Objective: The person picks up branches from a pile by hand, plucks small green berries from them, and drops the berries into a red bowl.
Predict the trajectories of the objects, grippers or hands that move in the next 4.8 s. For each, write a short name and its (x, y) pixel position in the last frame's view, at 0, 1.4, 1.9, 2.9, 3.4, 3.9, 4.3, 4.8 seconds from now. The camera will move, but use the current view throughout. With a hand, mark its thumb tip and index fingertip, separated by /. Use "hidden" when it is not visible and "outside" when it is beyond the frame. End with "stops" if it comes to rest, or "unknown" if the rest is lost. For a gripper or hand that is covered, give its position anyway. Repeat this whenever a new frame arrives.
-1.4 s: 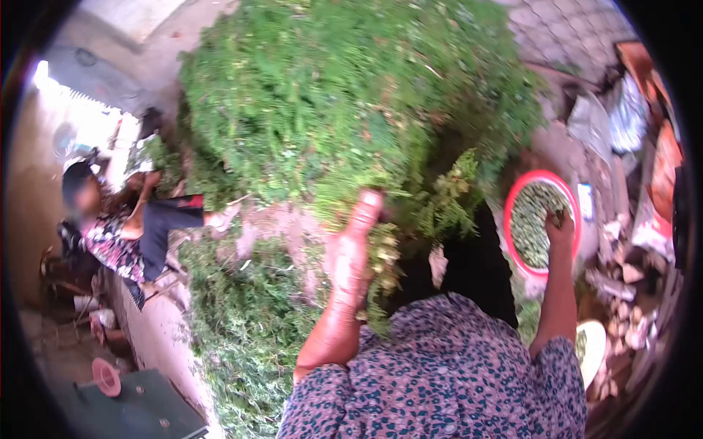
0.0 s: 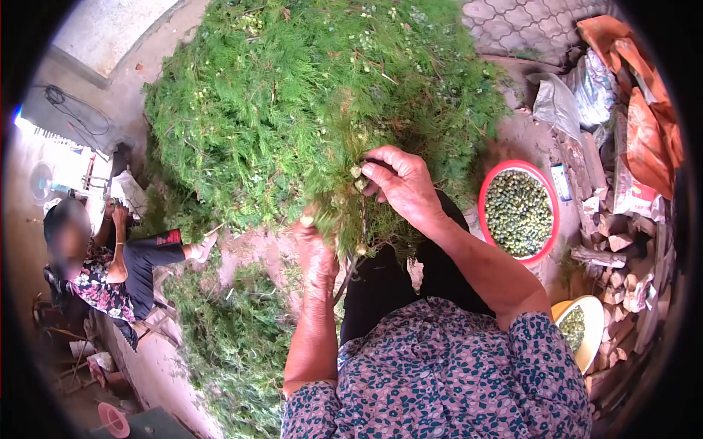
green cypress branch with berries: (354, 203) (390, 259) (392, 266) (398, 261) (402, 265) (398, 267) (403, 268) (394, 260)
handful of small green berries: hidden (413, 199) hidden hidden hidden (405, 216) (409, 219) hidden
left hand: (329, 216)/(322, 197) (397, 241)/(391, 235) (398, 240)/(394, 236) (392, 236)/(390, 233) (382, 240)/(388, 241) (390, 238)/(392, 235) (396, 239)/(394, 237) (383, 227)/(379, 219)
right hand: (366, 169)/(364, 163) (415, 192)/(407, 197) (390, 225)/(394, 211) (422, 194)/(422, 187) (388, 238)/(395, 221) (411, 208)/(403, 214) (393, 223)/(396, 211) (398, 223)/(403, 216)

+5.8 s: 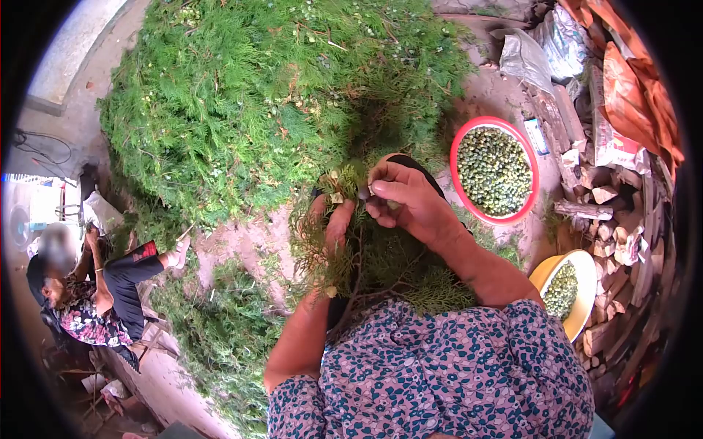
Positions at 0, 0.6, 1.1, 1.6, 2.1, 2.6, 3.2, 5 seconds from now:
handful of small green berries: hidden hidden hidden hidden (406, 195) (393, 178) (394, 186) hidden
left hand: (345, 207)/(328, 194) (358, 205)/(355, 200) (355, 190)/(346, 186) (365, 188)/(358, 186) (364, 203)/(366, 189) (367, 197)/(363, 186) (362, 191)/(354, 184) (310, 252)/(308, 240)
right hand: (376, 184)/(373, 185) (360, 193)/(359, 186) (384, 154)/(376, 154) (374, 174)/(369, 177) (385, 167)/(371, 173) (383, 169)/(384, 165) (373, 191)/(372, 177) (521, 167)/(521, 167)

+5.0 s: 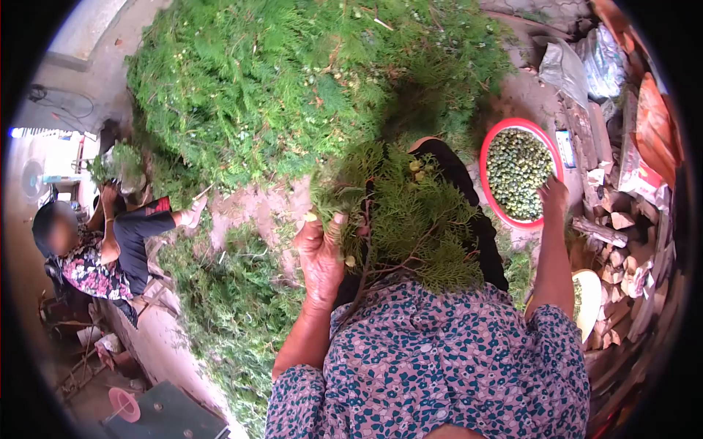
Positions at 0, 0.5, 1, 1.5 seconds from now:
green cypress branch with berries: (390, 217) (408, 213) (382, 219) (389, 211)
left hand: (338, 221)/(337, 209) (365, 223)/(377, 191) (325, 191)/(339, 192) (351, 208)/(350, 199)
right hand: (549, 175)/(549, 175) (381, 210)/(382, 189) (379, 225)/(378, 209) (378, 207)/(374, 195)

